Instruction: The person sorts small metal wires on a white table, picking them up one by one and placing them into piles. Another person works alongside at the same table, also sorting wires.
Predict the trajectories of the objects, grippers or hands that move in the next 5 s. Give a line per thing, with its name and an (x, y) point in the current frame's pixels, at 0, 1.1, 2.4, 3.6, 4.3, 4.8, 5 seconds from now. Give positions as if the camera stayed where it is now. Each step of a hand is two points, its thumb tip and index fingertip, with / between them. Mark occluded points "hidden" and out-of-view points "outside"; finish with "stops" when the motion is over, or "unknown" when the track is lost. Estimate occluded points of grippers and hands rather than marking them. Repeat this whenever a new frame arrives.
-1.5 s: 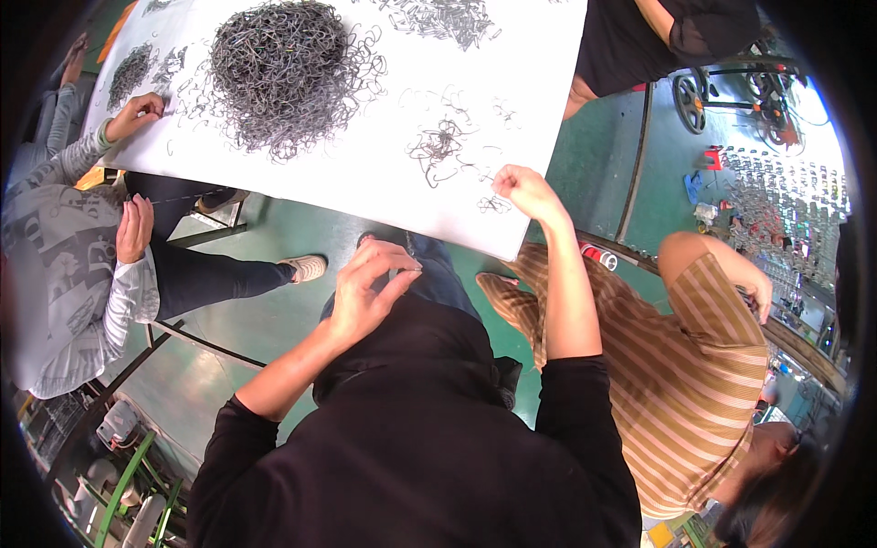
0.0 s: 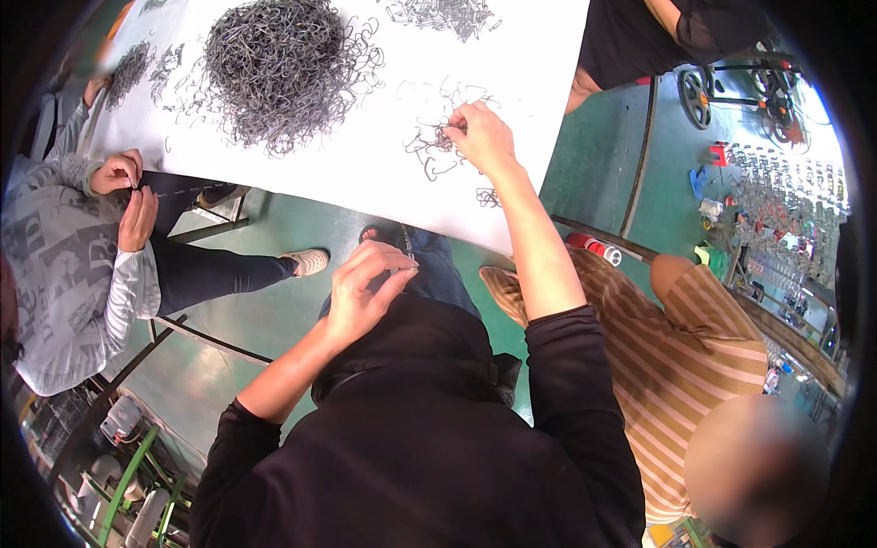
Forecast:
chain of linked metal hooks and clips: (408, 245) (390, 252) (394, 257) (417, 273) (428, 257) (443, 253) (440, 255)
small bent wire hook: hidden (459, 131) (480, 163) (430, 262) hidden hidden hidden
left hand: (409, 273)/(409, 266) (397, 278)/(395, 272) (396, 276)/(396, 270) (406, 270)/(406, 262) (424, 119)/(427, 104) (460, 56)/(471, 35) (462, 50)/(463, 41)
right hand: (446, 131)/(455, 120) (469, 133)/(464, 122) (483, 170)/(486, 170) (429, 271)/(428, 268) (443, 286)/(447, 284) stops

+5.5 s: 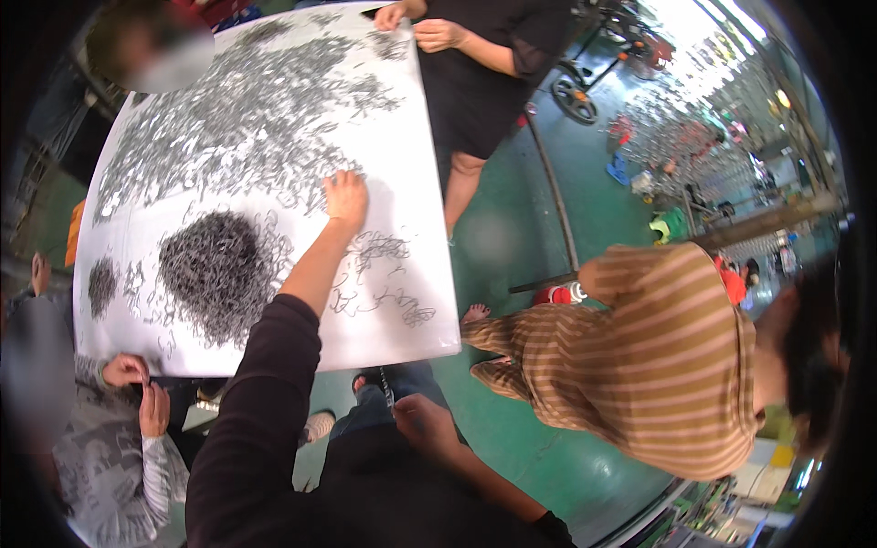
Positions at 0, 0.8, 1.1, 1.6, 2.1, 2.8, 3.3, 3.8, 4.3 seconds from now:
chain of linked metal hooks and clips: (388, 390) (369, 391) (368, 395) (362, 391) (354, 379) (369, 396) (372, 396) (375, 396) (387, 387)
small flat metal clip: (338, 174) (365, 379) hidden hidden hidden hidden hidden hidden hidden
small bent wire hook: hidden hidden hidden hidden (364, 224) (386, 367) (377, 397) hidden hidden
left hand: (354, 194)/(350, 184) (363, 380)/(364, 375) (357, 392)/(356, 384) (361, 406)/(360, 401) (364, 399)/(360, 394) (365, 403)/(365, 395) (369, 403)/(361, 385) (337, 289)/(332, 278) (344, 228)/(348, 221)
right hand: (395, 413)/(399, 406) (371, 407)/(380, 403) (369, 411)/(376, 408) (390, 312)/(386, 295) (368, 226)/(374, 227) (386, 346)/(399, 314) (384, 398)/(402, 374) (394, 408)/(406, 404) (397, 410)/(407, 402)

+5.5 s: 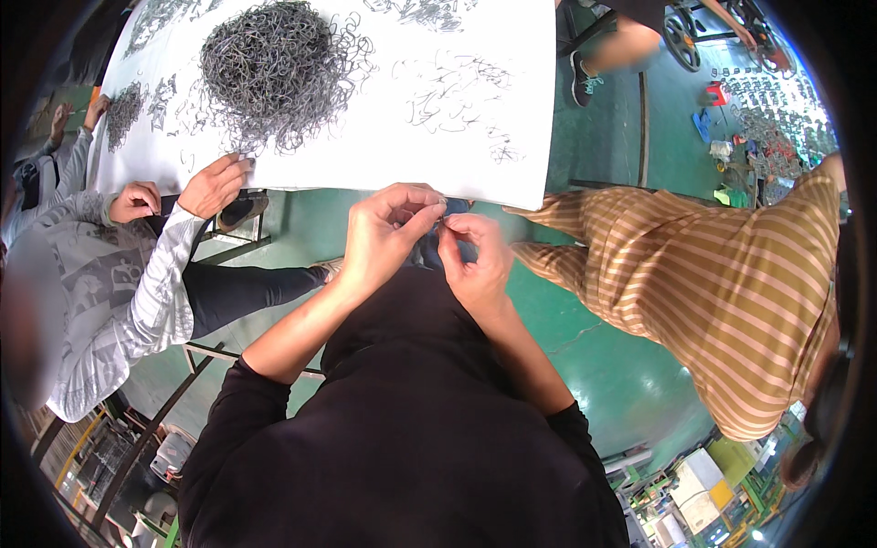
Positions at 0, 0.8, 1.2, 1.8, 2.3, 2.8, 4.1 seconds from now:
chain of linked metal hooks and clips: (444, 221) (417, 200) (426, 198) (439, 197) (458, 189) (449, 197) (431, 214)
small bent wire hook: hidden (453, 92) (462, 122) (446, 189) hidden hidden hidden
left hand: (434, 210)/(435, 201) (423, 220)/(421, 211) (419, 205)/(419, 196) (427, 210)/(421, 178) (433, 42)/(433, 33) (428, 40)/(424, 38) (425, 220)/(426, 209)
right hand: (443, 228)/(456, 221) (451, 94)/(461, 102) (471, 117)/(470, 120) (454, 198)/(477, 192) (466, 219)/(491, 219) (447, 228)/(470, 229) (465, 178)/(479, 163)

